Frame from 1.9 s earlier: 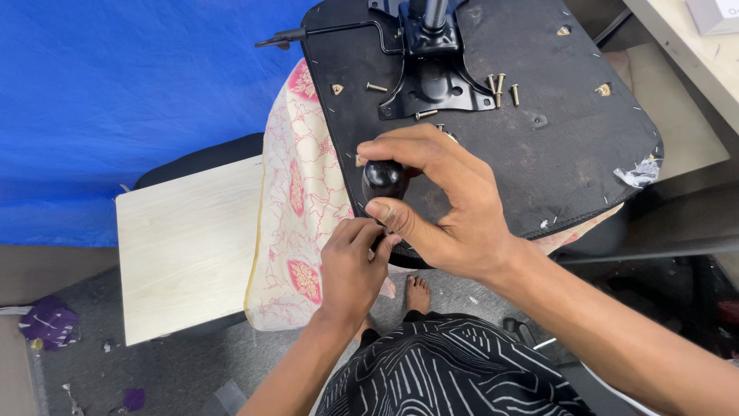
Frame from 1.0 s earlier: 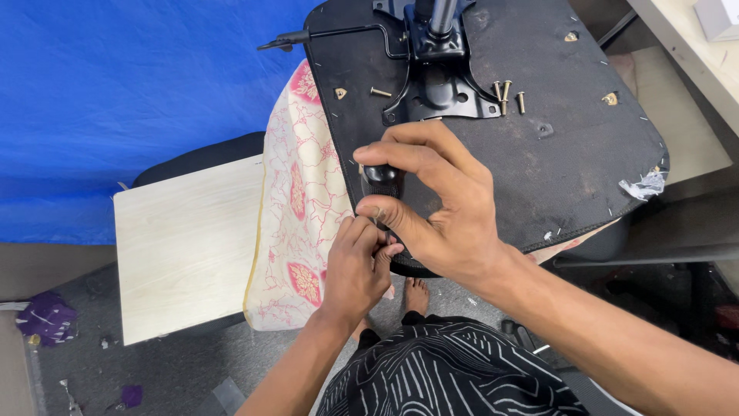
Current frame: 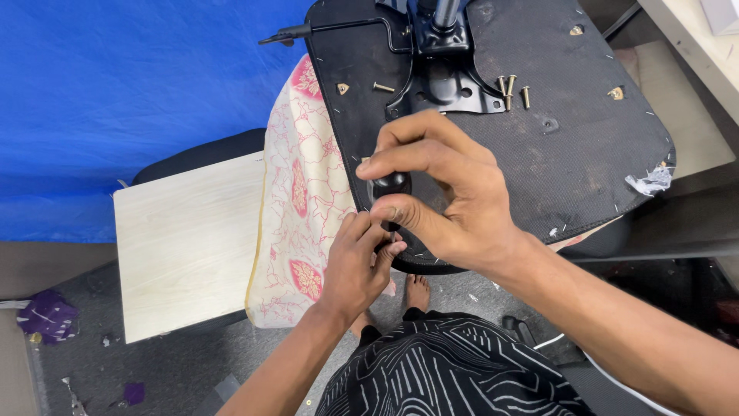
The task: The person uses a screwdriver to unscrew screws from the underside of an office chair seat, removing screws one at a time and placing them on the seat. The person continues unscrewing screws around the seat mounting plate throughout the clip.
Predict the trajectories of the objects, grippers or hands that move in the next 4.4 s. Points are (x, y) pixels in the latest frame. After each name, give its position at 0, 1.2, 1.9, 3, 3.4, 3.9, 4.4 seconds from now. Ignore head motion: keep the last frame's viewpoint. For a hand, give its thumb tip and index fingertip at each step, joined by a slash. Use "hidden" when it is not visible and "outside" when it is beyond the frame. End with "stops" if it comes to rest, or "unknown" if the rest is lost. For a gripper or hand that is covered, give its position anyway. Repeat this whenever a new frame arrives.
black-handled screwdriver: (391, 193) (396, 182) (394, 180) (397, 171) (403, 173) stops
right hand: (376, 210)/(371, 167) (375, 203)/(380, 151) (386, 187)/(390, 148) (391, 162)/(395, 123) (386, 176)/(398, 130) (414, 155)/(402, 126) (401, 165)/(401, 136)

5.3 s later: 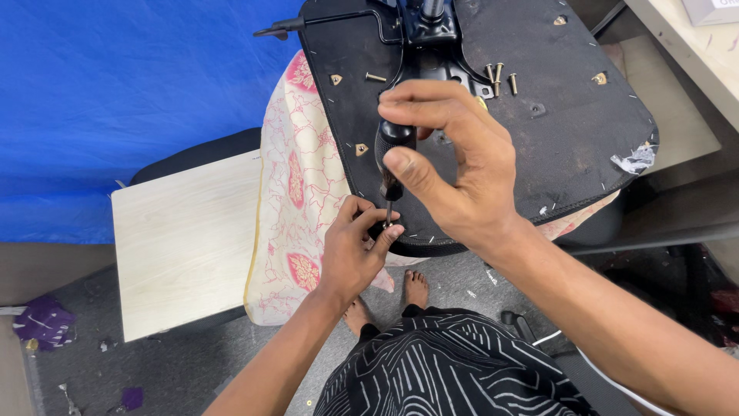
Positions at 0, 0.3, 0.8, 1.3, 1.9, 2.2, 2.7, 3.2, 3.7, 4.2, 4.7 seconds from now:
right hand: (390, 159)/(394, 117) (381, 161)/(393, 121) (379, 164)/(392, 121) (394, 145)/(392, 124) (379, 158)/(384, 116) (395, 141)/(382, 109) (380, 154)/(388, 110) (373, 171)/(389, 118) (399, 134)/(393, 105) (376, 168)/(395, 113) (391, 166)/(388, 112)

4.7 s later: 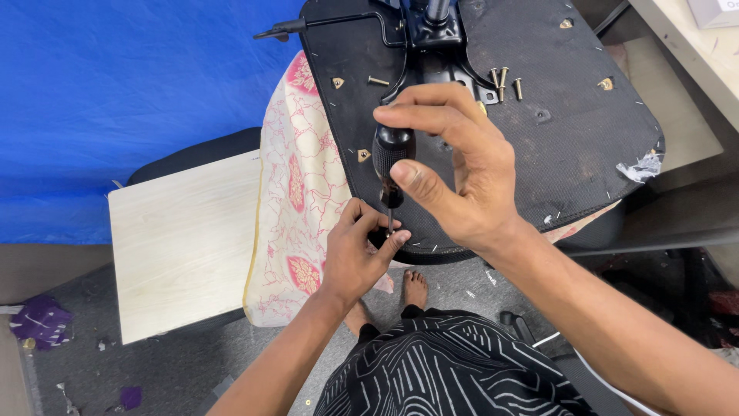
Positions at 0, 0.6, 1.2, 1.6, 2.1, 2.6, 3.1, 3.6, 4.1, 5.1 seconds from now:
right hand: (395, 173)/(392, 119) (411, 155)/(391, 127) (416, 151)/(398, 127) (389, 170)/(390, 127) (404, 154)/(391, 133) (399, 150)/(391, 121) (384, 167)/(393, 126) (386, 170)/(397, 124) (406, 145)/(396, 115) (388, 159)/(401, 115)

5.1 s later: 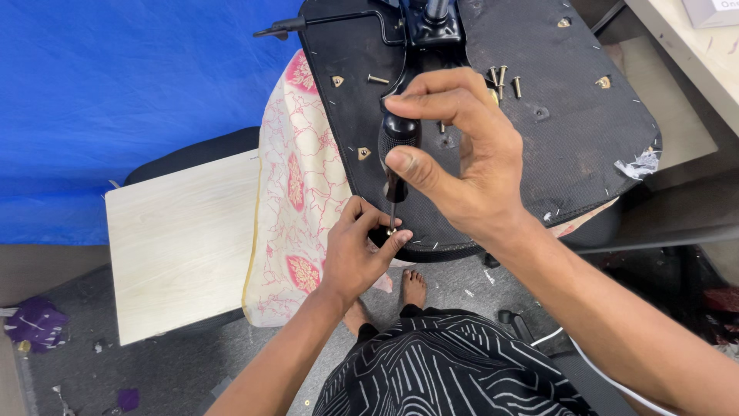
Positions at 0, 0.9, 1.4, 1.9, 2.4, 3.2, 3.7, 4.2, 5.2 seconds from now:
right hand: (388, 155)/(400, 111) (389, 164)/(407, 120) (414, 143)/(407, 114) (406, 146)/(409, 117) (386, 165)/(402, 115) (386, 171)/(394, 120) (414, 137)/(402, 109) (392, 151)/(401, 116) (406, 142)/(404, 110)

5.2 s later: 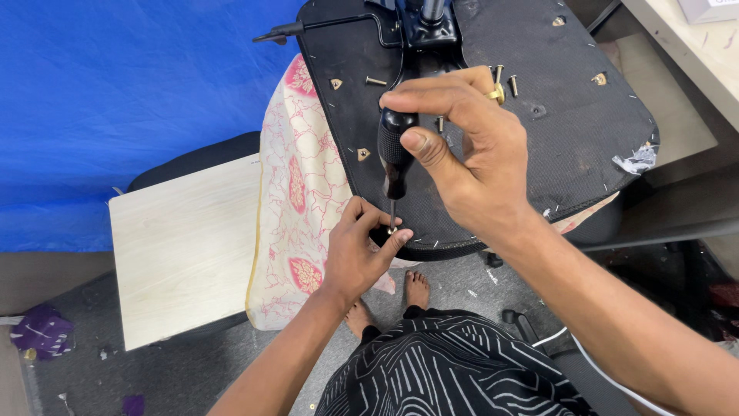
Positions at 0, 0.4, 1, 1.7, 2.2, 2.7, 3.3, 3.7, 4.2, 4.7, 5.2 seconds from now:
right hand: (400, 143)/(399, 111) (390, 163)/(404, 113) (393, 146)/(398, 110) (405, 141)/(399, 108) (402, 140)/(398, 105) (390, 153)/(413, 104) (406, 144)/(413, 102) (411, 129)/(414, 95) (397, 146)/(415, 106) (415, 126)/(408, 103) (403, 132)/(411, 106)

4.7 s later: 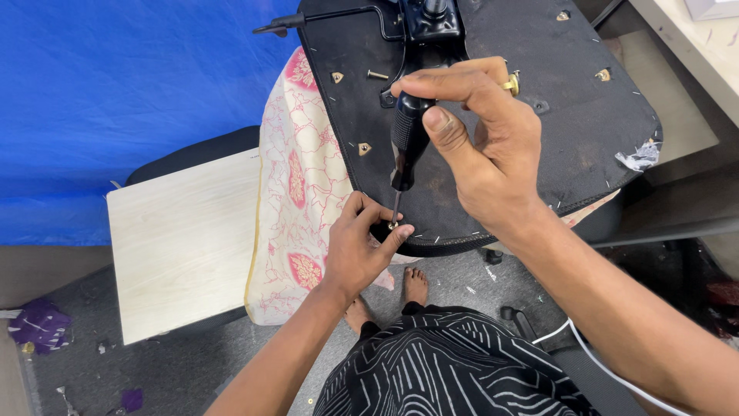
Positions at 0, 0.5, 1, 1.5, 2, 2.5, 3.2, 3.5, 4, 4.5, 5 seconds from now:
right hand: (420, 118)/(413, 94) (408, 124)/(415, 97) (398, 137)/(423, 103) (421, 126)/(417, 92) (409, 129)/(406, 95) (398, 137)/(417, 103) (388, 146)/(409, 99) (403, 131)/(415, 96) (398, 134)/(416, 98) (428, 115)/(419, 91) (409, 126)/(415, 96)

